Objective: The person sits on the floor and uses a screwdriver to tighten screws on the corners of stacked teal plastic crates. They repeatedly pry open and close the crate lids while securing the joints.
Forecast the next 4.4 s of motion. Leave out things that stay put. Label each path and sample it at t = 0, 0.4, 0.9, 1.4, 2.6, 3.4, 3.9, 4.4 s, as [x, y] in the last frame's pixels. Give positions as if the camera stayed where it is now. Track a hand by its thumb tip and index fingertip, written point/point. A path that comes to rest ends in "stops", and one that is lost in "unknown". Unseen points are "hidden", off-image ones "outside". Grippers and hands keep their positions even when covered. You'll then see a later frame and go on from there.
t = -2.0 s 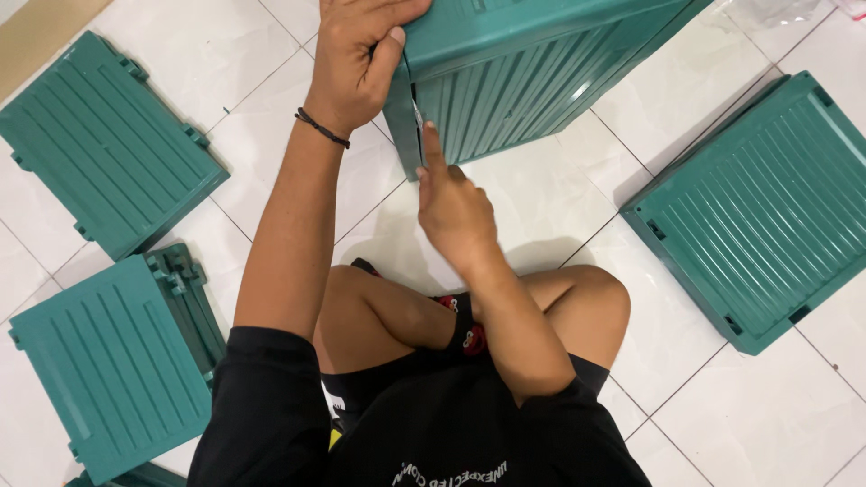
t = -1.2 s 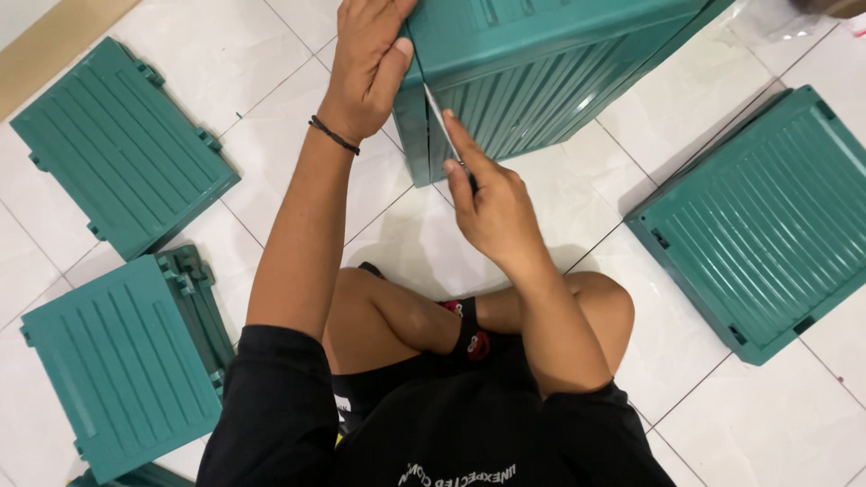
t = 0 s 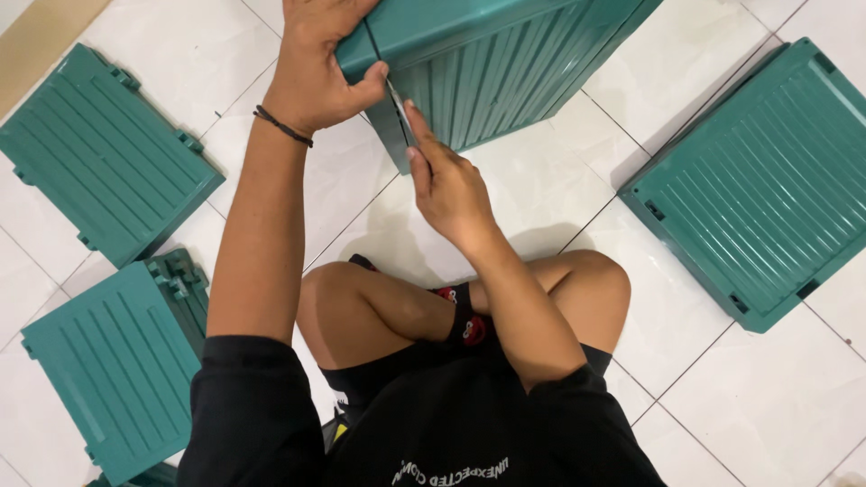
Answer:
screwdriver with teal and grey handle: [410, 133] [409, 111] [406, 109] [406, 112] [440, 171] [430, 169] [439, 164] [431, 165]
left hand: [378, 71]/outside [378, 71]/[376, 12] [380, 57]/[372, 29] [385, 68]/[381, 11] [400, 65]/[389, 10] [415, 66]/[394, 6] unknown
right hand: [408, 153]/[410, 101] [427, 136]/[413, 101] [405, 117]/[401, 85] [410, 126]/[413, 85] [433, 153]/[415, 129] [424, 152]/[415, 120] [433, 145]/[414, 118] [424, 146]/[410, 116]

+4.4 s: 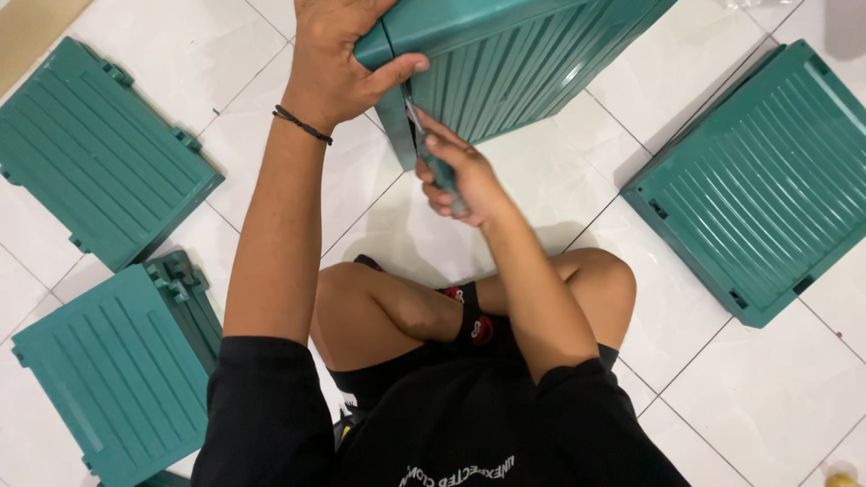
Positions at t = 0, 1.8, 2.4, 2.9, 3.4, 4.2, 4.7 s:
screwdriver with teal and grey handle: [436, 160] [432, 189] [434, 184] [418, 182] [426, 191] [418, 171] [446, 211]
right hand: [429, 140]/[414, 110] [426, 169]/[418, 153] [429, 168]/[417, 156] [417, 174]/[410, 162] [425, 180]/[417, 171] [414, 173]/[410, 163] [442, 200]/[429, 197]

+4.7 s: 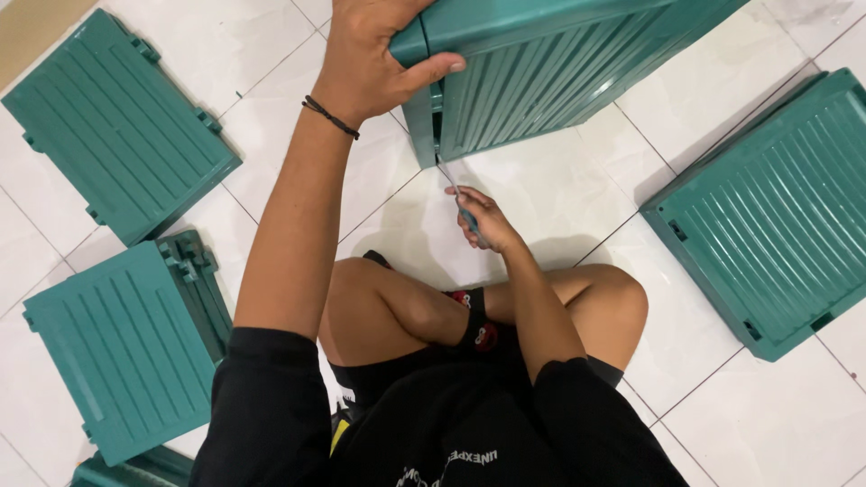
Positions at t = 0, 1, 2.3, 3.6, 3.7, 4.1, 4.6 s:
screwdriver with teal and grey handle: [463, 208] [435, 176] [439, 190] [508, 235] [518, 234] [562, 176] [521, 121]
left hand: [453, 64]/outside [455, 58]/outside [444, 66]/outside [503, 92]/outside [463, 78]/outside [487, 137]/[458, 11] [489, 109]/[458, 15]
right hand: [460, 197]/[447, 193] [431, 182]/[425, 181] [439, 184]/[431, 190] [502, 219]/[491, 215] [515, 223]/[503, 215] [559, 194]/[559, 156] [535, 163]/[520, 109]

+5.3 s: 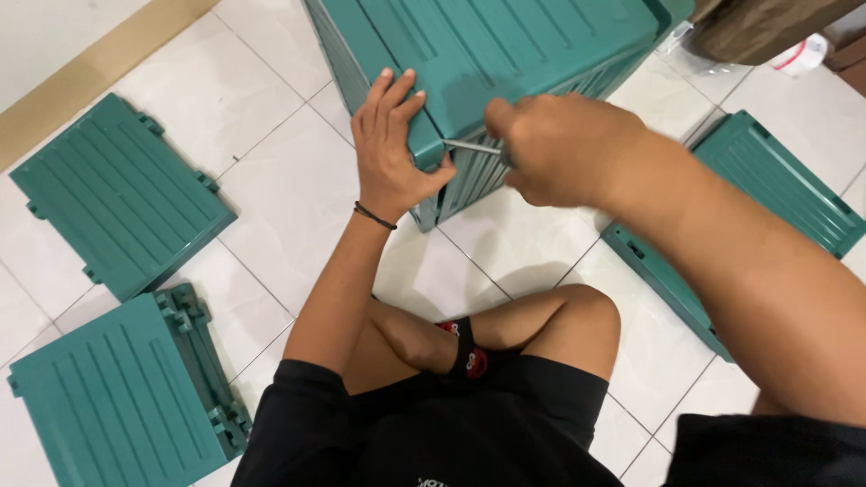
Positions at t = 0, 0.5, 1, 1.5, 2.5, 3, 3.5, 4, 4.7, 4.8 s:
screwdriver with teal and grey handle: [498, 152] [480, 43] [426, 85] [469, 60] [411, 62] [416, 60] [421, 59] [389, 71] [326, 150] [354, 116]
left hand: [442, 150]/[422, 98] [459, 151]/[412, 84] [454, 147]/[414, 82] [444, 151]/[412, 85] [433, 112]/[404, 77] [422, 158]/[397, 96] [431, 155]/[365, 76] [434, 163]/[397, 88] [445, 160]/[408, 95] [438, 160]/[405, 97]
right hand: [515, 171]/[506, 136] [480, 136]/[461, 124] [444, 134]/[439, 128] [465, 128]/[461, 117] [447, 124]/[437, 111] [423, 106]/[428, 92] [389, 64]/[402, 61] [357, 71]/[371, 64] [335, 148]/[341, 122] [352, 126]/[358, 105]

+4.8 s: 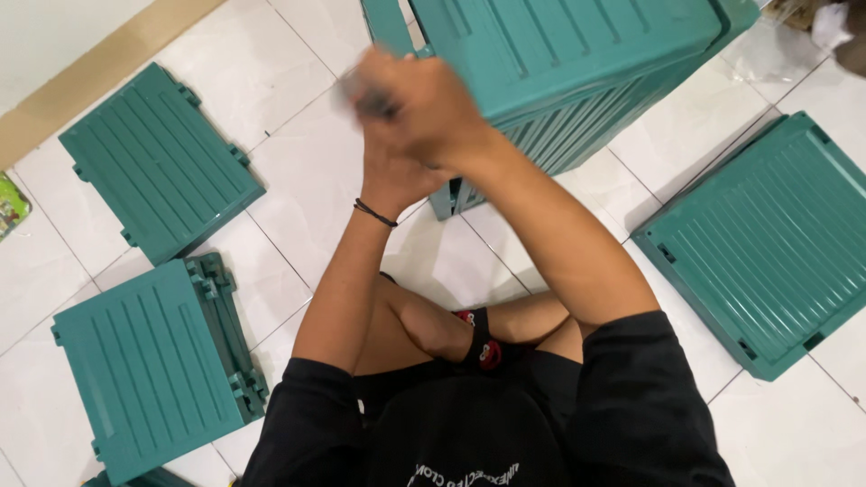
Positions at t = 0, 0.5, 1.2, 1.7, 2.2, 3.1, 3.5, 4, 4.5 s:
screwdriver with teal and grey handle: [371, 97] [385, 97] [517, 63] [566, 17] [474, 21] outside outside [352, 85] outside
teal plastic crate: [568, 70] [568, 70] [571, 75] [545, 65] [563, 49] [569, 37] stops
teal ribbed crate lid: [390, 41] [392, 42] [397, 105] [408, 127] [423, 146] [439, 150] [451, 157] [452, 176] [457, 179]
left hand: [456, 147]/[424, 80] [470, 157]/[442, 89] [434, 185]/[426, 83] [491, 228]/[470, 129] [459, 178]/[429, 94] [439, 156]/[371, 38] [418, 124]/outside [402, 103]/outside [423, 146]/[363, 33]
right hand: [369, 108]/[375, 87] [383, 98]/[396, 83] outside/[522, 29] outside [439, 37]/[448, 41] outside outside [338, 72]/[353, 55] outside

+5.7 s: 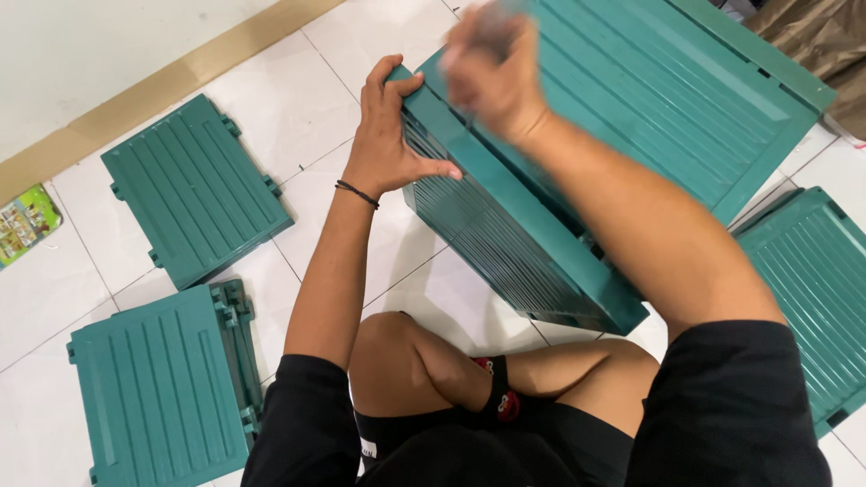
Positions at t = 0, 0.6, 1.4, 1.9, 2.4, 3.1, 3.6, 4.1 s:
screwdriver with teal and grey handle: [492, 38] [492, 29] [779, 296] [679, 294] [642, 283] hidden hidden hidden
teal plastic crate: [629, 108] [629, 108] [649, 161] [668, 188] [672, 188] [612, 137] [621, 138] [614, 128]
teal ribbed crate lid: [507, 219] [507, 218] [490, 207] [452, 208] [455, 204] [473, 200] [465, 212] [462, 218]
left hand: [461, 180]/[418, 78] [455, 181]/[410, 81] [518, 240]/[495, 170] [481, 249]/[457, 195] [480, 241]/[470, 184] [589, 342]/[601, 210] [586, 352]/[624, 220] [608, 337]/[614, 217]
right hand: [447, 62]/[463, 73] [459, 39]/[468, 40] [741, 265]/[747, 283] [662, 268]/[659, 284] [601, 271]/[649, 242] [600, 259]/[568, 226] [598, 311]/[578, 219] [607, 270]/[567, 246]

